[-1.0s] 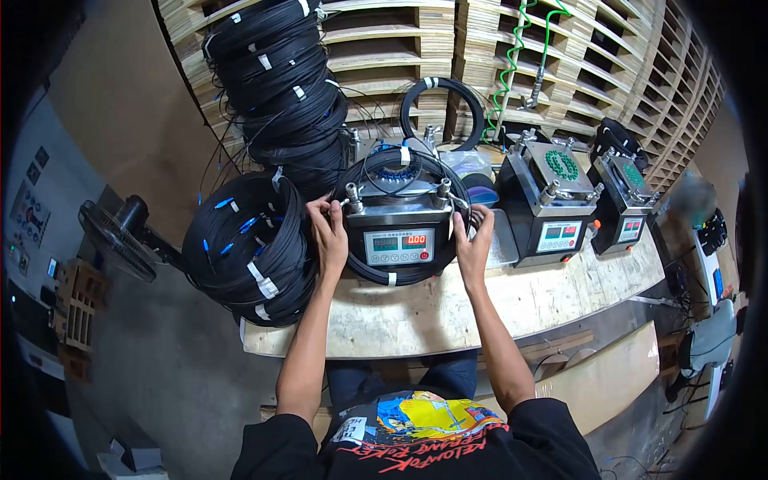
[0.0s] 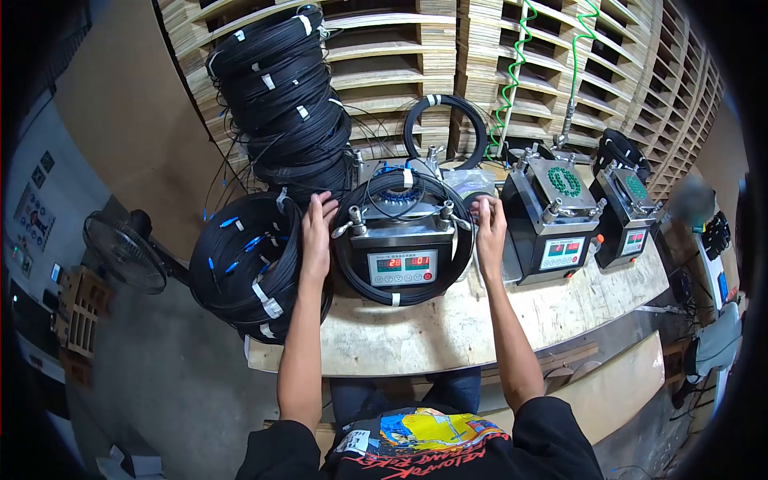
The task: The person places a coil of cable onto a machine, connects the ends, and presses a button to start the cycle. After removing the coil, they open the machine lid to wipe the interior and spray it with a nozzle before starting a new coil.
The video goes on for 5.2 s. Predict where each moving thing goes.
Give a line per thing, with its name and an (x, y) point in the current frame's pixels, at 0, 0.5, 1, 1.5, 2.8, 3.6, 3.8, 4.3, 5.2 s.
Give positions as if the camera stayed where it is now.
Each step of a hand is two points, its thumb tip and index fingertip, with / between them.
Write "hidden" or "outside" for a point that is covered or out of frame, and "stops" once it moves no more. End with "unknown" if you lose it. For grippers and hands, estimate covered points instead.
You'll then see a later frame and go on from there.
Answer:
left hand: (312, 198)/(329, 194) (349, 145)/(345, 145) (350, 151)/(336, 141) (360, 149)/(349, 152) (343, 147)/(346, 158) (344, 148)/(343, 154) (347, 147)/(345, 154) (355, 150)/(343, 155) (342, 148)/(341, 157)
right hand: (484, 201)/(478, 201) (447, 144)/(446, 140) (438, 151)/(437, 144) (429, 143)/(432, 144) (443, 139)/(439, 144) (446, 138)/(441, 150) (445, 139)/(442, 151) (440, 140)/(438, 152) (447, 142)/(442, 154)

